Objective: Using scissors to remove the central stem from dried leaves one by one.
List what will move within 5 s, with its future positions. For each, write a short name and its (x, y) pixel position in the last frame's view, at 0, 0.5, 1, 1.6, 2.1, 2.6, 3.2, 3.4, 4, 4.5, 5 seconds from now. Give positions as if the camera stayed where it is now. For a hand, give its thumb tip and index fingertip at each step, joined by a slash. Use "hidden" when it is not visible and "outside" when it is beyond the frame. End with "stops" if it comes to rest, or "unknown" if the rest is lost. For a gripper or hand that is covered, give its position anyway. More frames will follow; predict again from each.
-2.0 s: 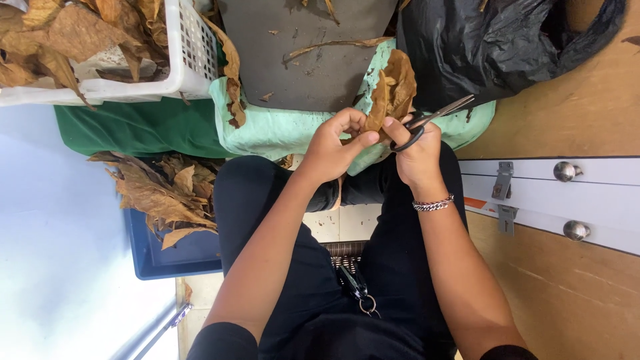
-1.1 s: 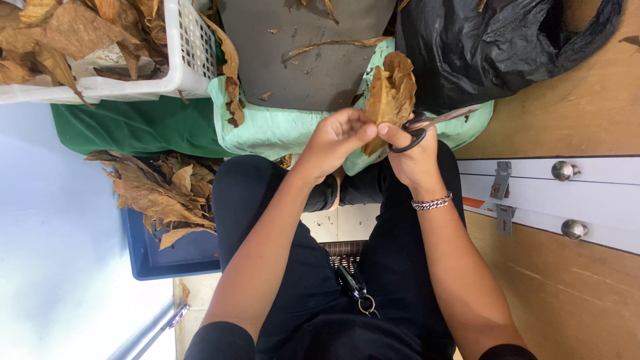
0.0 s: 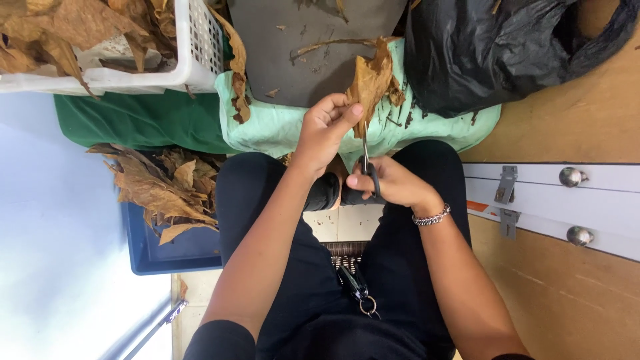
black-handled scissors: (366, 158) (366, 158) (371, 154) (370, 155) (371, 154) (374, 155) (378, 152) (378, 152) stops
dried brown leaf: (371, 84) (373, 83) (371, 77) (374, 80) (374, 80) (378, 81) (382, 86) (382, 88) (384, 93) stops
left hand: (362, 106)/(356, 105) (363, 105)/(357, 102) (363, 108)/(359, 99) (361, 111)/(355, 109) (362, 110)/(357, 111) (365, 115)/(359, 115) (373, 123)/(363, 123) (373, 126)/(365, 127) (374, 135)/(367, 135) (380, 127)/(377, 126) (371, 120)/(370, 123)
right hand: (345, 182)/(353, 187) (346, 176)/(359, 190) (351, 168)/(366, 187) (353, 168)/(369, 189) (354, 167)/(371, 189) (358, 164)/(376, 191) (362, 158)/(378, 186) (361, 158)/(378, 186) (366, 156)/(383, 183) (371, 157)/(390, 183) (373, 158)/(389, 184)

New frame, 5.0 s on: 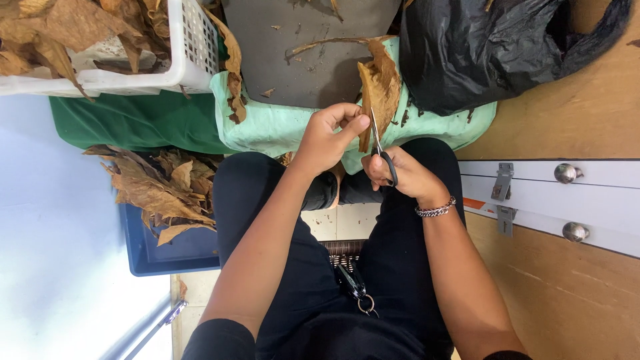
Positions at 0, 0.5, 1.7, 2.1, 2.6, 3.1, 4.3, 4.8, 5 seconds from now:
dried brown leaf: (380, 92) (380, 94) (375, 98) (378, 99) (380, 104) (384, 104) (379, 106) (379, 106) (383, 109)
left hand: (367, 118)/(366, 121) (368, 121)/(366, 127) (372, 128)/(367, 136) (377, 128)/(373, 130) (378, 134)/(376, 138) (373, 120)/(376, 134) (375, 132)/(373, 120) (377, 134)/(374, 122) (379, 142)/(376, 129)
right hand: (369, 155)/(386, 181) (373, 152)/(385, 181) (375, 152)/(389, 180) (380, 152)/(389, 180) (382, 153)/(389, 179) (381, 154)/(389, 181) (376, 155)/(387, 182) (375, 155)/(385, 181) (382, 152)/(385, 179)

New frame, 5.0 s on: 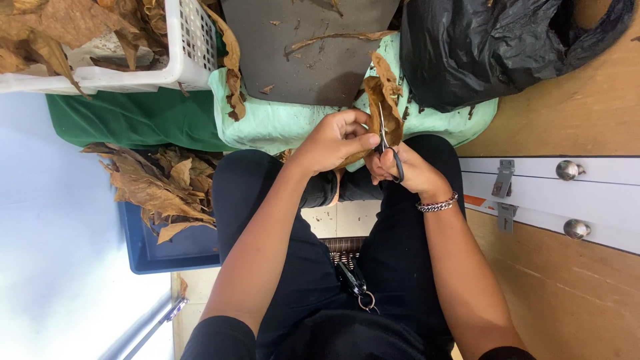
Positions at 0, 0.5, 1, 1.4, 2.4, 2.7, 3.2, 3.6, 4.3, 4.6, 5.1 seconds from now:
left hand: (379, 138)/(377, 125) (381, 123)/(381, 116) (384, 135)/(385, 135) (385, 142)/(386, 135) (379, 124)/(375, 120) (379, 123)/(371, 121) (381, 126)/(369, 119) (381, 132)/(369, 125) (373, 116)/(375, 121) (377, 121)/(372, 121) (379, 128)/(373, 128)

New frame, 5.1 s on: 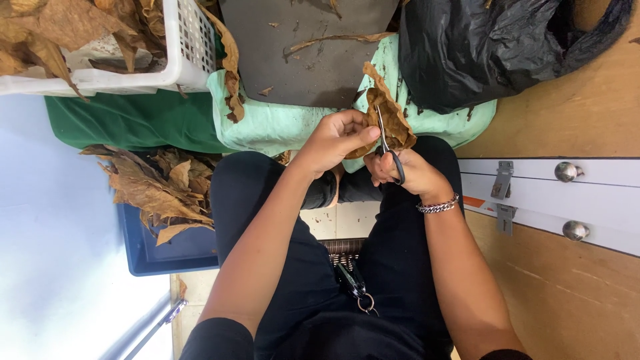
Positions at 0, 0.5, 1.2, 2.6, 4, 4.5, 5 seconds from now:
black-handled scissors: (384, 145) (449, 163) (433, 126) (385, 189) (376, 161) stops
dried brown leaf: (387, 115) (366, 99) (385, 106) (366, 104) (376, 110) stops
left hand: (378, 130)/(372, 130) (360, 120)/(354, 116) (381, 138)/(373, 130) (362, 118)/(361, 95) (369, 120)/(365, 98) stops
right hand: (383, 153)/(384, 181) (461, 224)/(394, 199) (382, 127)/(392, 126) (367, 219)/(384, 210) (358, 173)/(374, 191) (364, 166)/(371, 190) (370, 163)/(370, 192)

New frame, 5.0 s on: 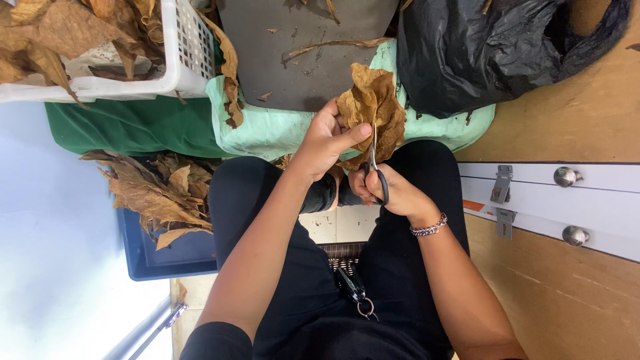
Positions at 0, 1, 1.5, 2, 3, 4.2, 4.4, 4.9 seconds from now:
black-handled scissors: (372, 163) (378, 159) (380, 158) (382, 164) (384, 159) (390, 163) (382, 165) (382, 166)
dried brown leaf: (373, 113) (378, 114) (380, 114) (373, 107) (374, 108) (371, 118) (360, 111) (367, 115)
left hand: (368, 126)/(362, 100) (374, 135)/(368, 108) (378, 137)/(370, 108) (373, 129)/(364, 107) (380, 140)/(375, 115) (365, 131)/(371, 120) (361, 122)/(368, 114) (369, 130)/(374, 122)
right hand: (368, 170)/(368, 198) (387, 166)/(368, 198) (395, 165)/(368, 194) (392, 172)/(374, 199) (376, 163)/(383, 191) (390, 169)/(387, 195) (377, 174)/(389, 197) (369, 175)/(388, 197)

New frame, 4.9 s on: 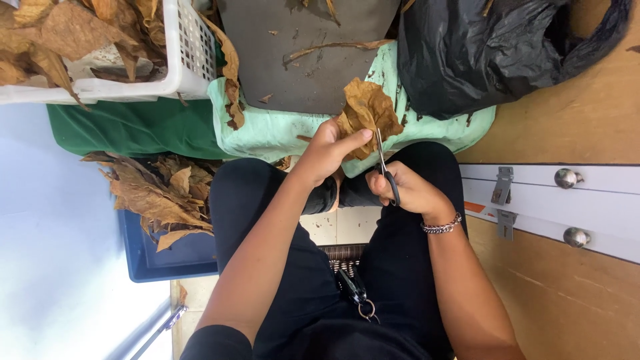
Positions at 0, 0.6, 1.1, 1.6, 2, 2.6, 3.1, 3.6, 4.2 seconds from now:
dried brown leaf: (368, 116) (364, 112) (366, 113) (368, 114) (366, 116) (373, 120) (378, 125) (370, 123) (369, 129)
right hand: (371, 176)/(389, 198) (370, 177)/(386, 198) (378, 181)/(389, 202) (369, 176)/(380, 200) (369, 173)/(376, 200) (386, 168)/(376, 208) (385, 171)/(377, 209) (378, 170)/(382, 204) (385, 177)/(391, 213)

